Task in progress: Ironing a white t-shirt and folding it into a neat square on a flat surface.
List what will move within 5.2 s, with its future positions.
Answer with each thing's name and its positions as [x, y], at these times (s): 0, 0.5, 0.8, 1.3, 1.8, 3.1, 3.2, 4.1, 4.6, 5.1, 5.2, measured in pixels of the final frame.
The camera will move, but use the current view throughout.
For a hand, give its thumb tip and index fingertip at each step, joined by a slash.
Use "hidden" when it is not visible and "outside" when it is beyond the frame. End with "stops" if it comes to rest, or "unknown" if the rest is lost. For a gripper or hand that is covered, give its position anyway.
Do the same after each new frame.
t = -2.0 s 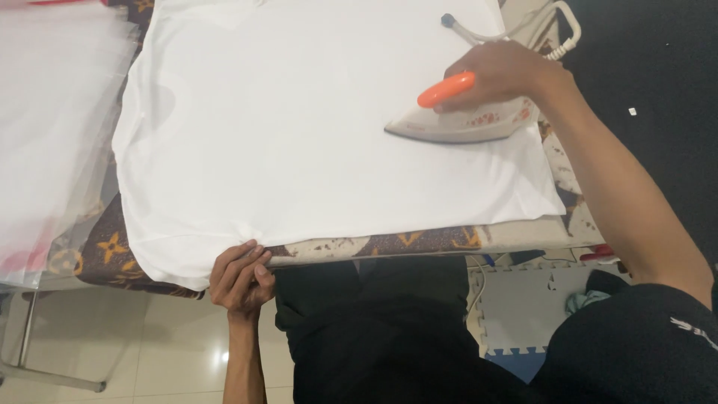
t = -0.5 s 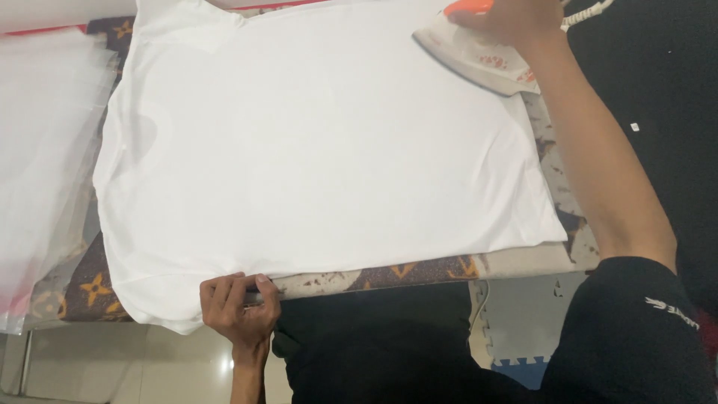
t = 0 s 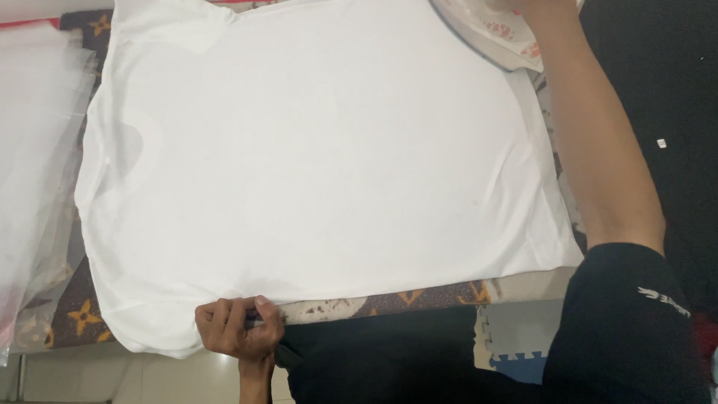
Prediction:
white iron with orange handle: hidden hidden [494, 82] [510, 114] [511, 144] [559, 234] [552, 257] [557, 262] [535, 254] [495, 248] [485, 226]
left hand: [253, 298]/[259, 311] [389, 273]/[374, 274] [532, 284]/[518, 243] [549, 259]/[562, 236] [568, 302]/[570, 258] [366, 322]/[366, 295] [331, 312]/[324, 283] [245, 266]/[221, 248] [243, 268]/[221, 248] [242, 278]/[221, 257] [241, 280]/[220, 258]

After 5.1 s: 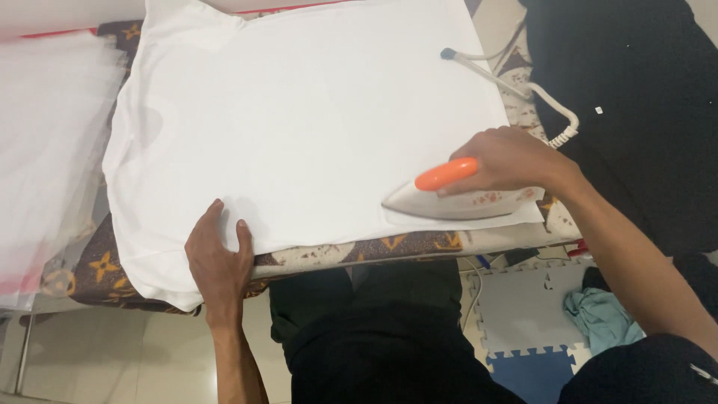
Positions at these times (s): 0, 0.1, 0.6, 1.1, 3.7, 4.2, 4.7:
white iron with orange handle: [460, 193] [450, 174] [414, 178] [372, 178] outside hidden hidden
left hand: [240, 224]/[222, 206] [238, 226]/[221, 207] [190, 248]/[166, 234] [176, 256]/[145, 252] [159, 254]/[132, 249] [137, 268]/[116, 272] [115, 294]/[98, 283]
right hand: [445, 195]/[455, 182] [432, 172]/[447, 165] [388, 174]/[408, 170] [346, 171]/[367, 161] outside unknown

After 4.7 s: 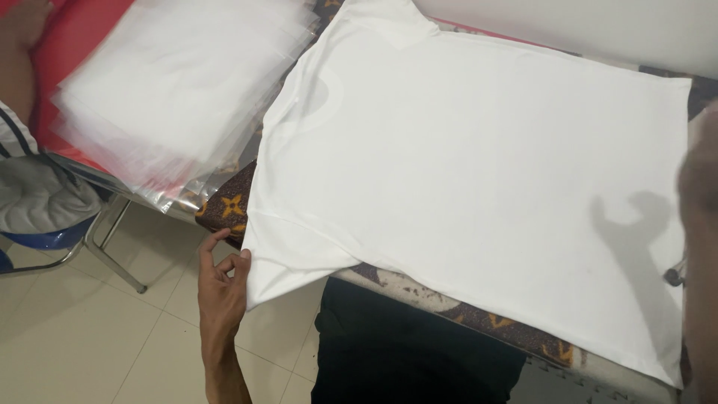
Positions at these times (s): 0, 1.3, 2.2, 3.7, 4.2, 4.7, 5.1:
white iron with orange handle: hidden hidden hidden outside outside [709, 78] [371, 199]
left hand: [245, 251]/[231, 230] [262, 206]/[263, 210] [312, 142]/[309, 143] [265, 198]/[249, 202] [263, 200]/[244, 204] [259, 203]/[251, 202] [260, 213]/[250, 210]
right hand: [711, 110]/[698, 126] [337, 259]/[342, 260] [353, 222]/[363, 195] [591, 116]/[624, 79] unknown

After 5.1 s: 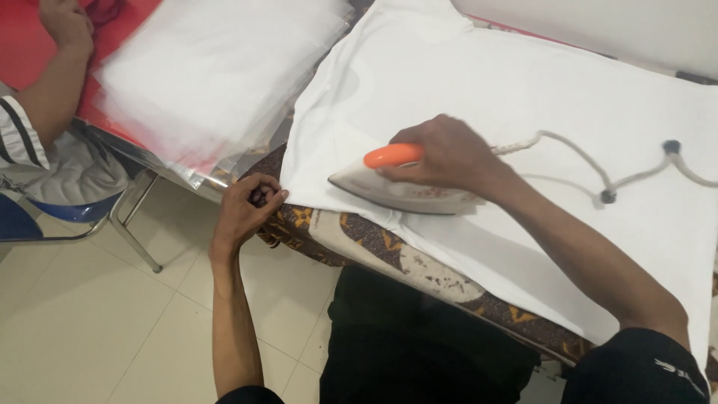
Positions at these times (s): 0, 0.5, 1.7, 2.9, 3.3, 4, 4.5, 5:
white t-shirt: [499, 168] [490, 159] [488, 153] [488, 155] [492, 153] [491, 159] [477, 179] [493, 161]
white iron with orange handle: [404, 182] [379, 162] [415, 173] [370, 174] [384, 187] [588, 49] [690, 17] [689, 24]
left hand: [288, 195]/[278, 192] [288, 197]/[280, 193] [287, 196]/[280, 191] [287, 198]/[280, 192] [288, 197]/[281, 193] [332, 76]/[329, 73] outside outside
right hand: [384, 180]/[394, 158] [357, 161]/[374, 143] [395, 175]/[408, 159] [354, 185]/[361, 167] [375, 201]/[381, 183] [602, 18]/[604, 49] outside outside

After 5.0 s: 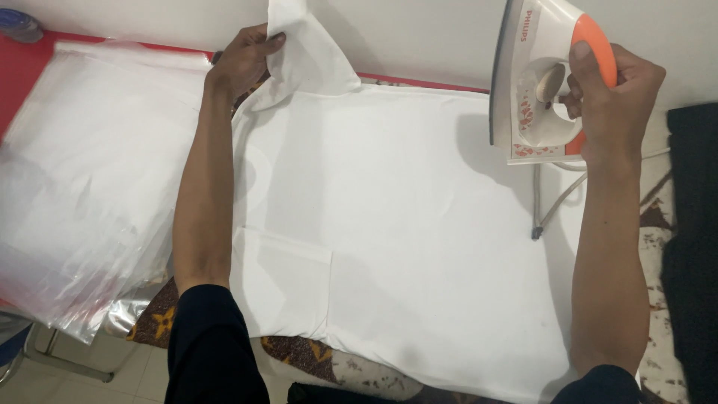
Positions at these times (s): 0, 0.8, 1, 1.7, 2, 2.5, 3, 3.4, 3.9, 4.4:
white iron with orange handle: [544, 88] [511, 103] [501, 111] [448, 130] [367, 123] [332, 120] [348, 124] [331, 118] [349, 115] [387, 114]
left hand: [285, 36]/[300, 36] [271, 101]/[270, 95] [254, 95]/[255, 91] [244, 139]/[265, 119] [243, 139]/[262, 119] stops
right hand: [574, 41]/[587, 90] [527, 69]/[541, 107] [516, 77]/[516, 110] [445, 110]/[448, 113] [341, 101]/[373, 109] [307, 102]/[335, 98] [317, 103]/[350, 99] [298, 100]/[324, 77] [316, 92]/[351, 84] [360, 91]/[388, 81]

